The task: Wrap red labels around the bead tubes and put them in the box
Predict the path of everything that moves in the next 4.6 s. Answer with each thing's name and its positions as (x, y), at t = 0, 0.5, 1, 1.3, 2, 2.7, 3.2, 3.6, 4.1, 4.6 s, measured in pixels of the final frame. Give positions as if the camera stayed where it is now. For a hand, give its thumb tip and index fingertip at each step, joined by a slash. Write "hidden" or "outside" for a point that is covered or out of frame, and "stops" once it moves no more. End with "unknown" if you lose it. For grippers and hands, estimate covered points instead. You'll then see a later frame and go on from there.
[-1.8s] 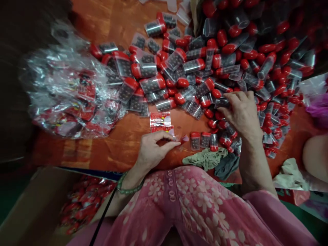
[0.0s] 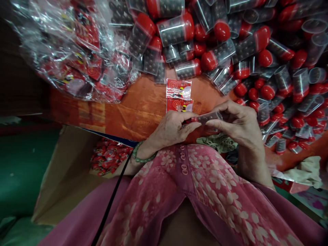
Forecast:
clear bead tube with red cap: (207, 118) (206, 121) (205, 124) (203, 122) (204, 124) (196, 125) (197, 127) (199, 125) (205, 124) (198, 120)
red printed label sleeve: (191, 122) (192, 126) (194, 128) (192, 126) (190, 127) (184, 125) (187, 126) (187, 125) (190, 125) (186, 104)
left hand: (201, 125)/(198, 127) (205, 134)/(198, 126) (203, 134)/(197, 133) (202, 129)/(198, 132) (204, 130)/(202, 130) (193, 131)/(191, 130) (195, 130)/(190, 135) (196, 131)/(189, 135) (201, 129)/(198, 120) (196, 117)/(203, 110)
right hand: (206, 121)/(209, 117) (206, 124)/(210, 119) (207, 126)/(211, 115) (204, 126)/(211, 119) (206, 126)/(210, 117) (198, 133)/(199, 122) (198, 133)/(196, 124) (201, 128)/(197, 118) (210, 124)/(207, 115) (199, 129)/(198, 119)

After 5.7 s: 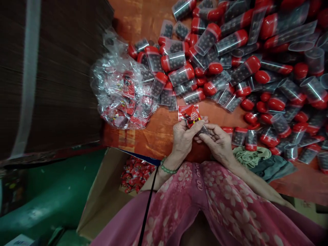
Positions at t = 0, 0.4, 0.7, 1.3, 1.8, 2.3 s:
clear bead tube with red cap: (201, 128) (200, 125) (202, 125) (200, 126) (196, 122) (197, 119)
red printed label sleeve: (191, 115) (189, 112) (195, 111) (190, 114) (186, 109) (191, 109)
left hand: (204, 120)/(204, 119) (196, 118)/(203, 114) (202, 121)/(209, 118) (198, 124)/(205, 119) (191, 116)/(196, 115) (196, 117)/(199, 120)
right hand: (200, 135)/(201, 128) (200, 133)/(203, 124) (200, 132)/(202, 127) (197, 133)/(200, 126) (196, 129)/(199, 124) (198, 125)/(200, 122)

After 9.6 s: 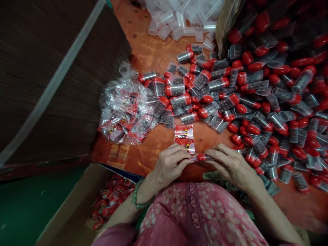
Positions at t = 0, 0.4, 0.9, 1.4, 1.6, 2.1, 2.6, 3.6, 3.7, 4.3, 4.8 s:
clear bead tube with red cap: (205, 158) (202, 159) (200, 161) (204, 150) (201, 148) (193, 143) (189, 137) (184, 138) (185, 136) (189, 136) (131, 151)
red printed label sleeve: (192, 158) (192, 159) (188, 162) (186, 150) (183, 145) (180, 136) (177, 126) (173, 130) (176, 129) (184, 133) (126, 152)
left hand: (194, 159)/(192, 158) (193, 160)/(193, 161) (194, 165)/(195, 165) (185, 157)/(190, 138) (190, 146)/(197, 139) (190, 140)/(193, 145) (186, 129)/(194, 132) (180, 130)/(190, 126) (183, 129)/(194, 131) (190, 134)/(203, 134) (142, 150)/(151, 146)
right hand: (209, 161)/(204, 155) (204, 163)/(200, 161) (197, 166)/(189, 156) (199, 149)/(196, 145) (195, 148)/(193, 144) (200, 140)/(196, 138) (195, 142)/(190, 142) (189, 141)/(188, 139) (188, 142)/(189, 140) (191, 141)/(197, 140) (203, 158)/(201, 150)

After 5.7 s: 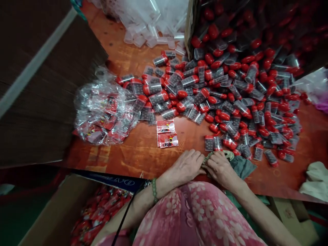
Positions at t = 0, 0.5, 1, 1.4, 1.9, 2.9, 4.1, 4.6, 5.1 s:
clear bead tube with red flip cap: (209, 143) (209, 143) (193, 148) (185, 153) (188, 145) (190, 149) (192, 146) (193, 142) (199, 148)
red printed label sleeve: (168, 140) (168, 140) (168, 140) (167, 139) (166, 140) (185, 162) (185, 158) hidden hidden
left hand: (207, 170)/(202, 162) (209, 163)/(201, 157) (170, 148)/(175, 143) (172, 146)/(175, 143) (167, 141)/(169, 142) (188, 160)/(187, 165) (192, 152)/(191, 159) (191, 148)/(195, 153) (193, 149)/(197, 148)
right hand: (206, 164)/(208, 169) (203, 144)/(209, 137) (205, 140)/(202, 132) (183, 160)/(190, 147) (183, 151)/(185, 142) (195, 159)/(185, 137) (191, 151)/(190, 138) (191, 144)/(186, 136) (198, 132)/(193, 144)

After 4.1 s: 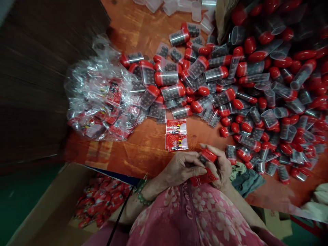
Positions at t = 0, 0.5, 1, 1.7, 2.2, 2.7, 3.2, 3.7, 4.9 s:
clear bead tube with red flip cap: (207, 158) (207, 152) (212, 158) (208, 153) (208, 150) (209, 154) (211, 154) (211, 153) (222, 159)
red printed label sleeve: (202, 178) hidden hidden hidden (212, 166) (213, 173) hidden hidden (211, 173)
left hand: (211, 173)/(206, 176) (205, 159)/(207, 163) (205, 157)/(208, 156) (205, 155)/(207, 154) (211, 162)/(211, 164) (211, 168)/(212, 171) (207, 156)/(212, 153) (207, 156)/(211, 152) (218, 170)/(211, 169)
right hand: (206, 164)/(206, 148) (205, 154)/(202, 145) (219, 144)/(208, 154) (210, 137)/(204, 142) (216, 151)/(210, 133) (211, 155)/(210, 146) (215, 151)/(214, 154) (211, 137)/(210, 137) (238, 149)/(211, 146)

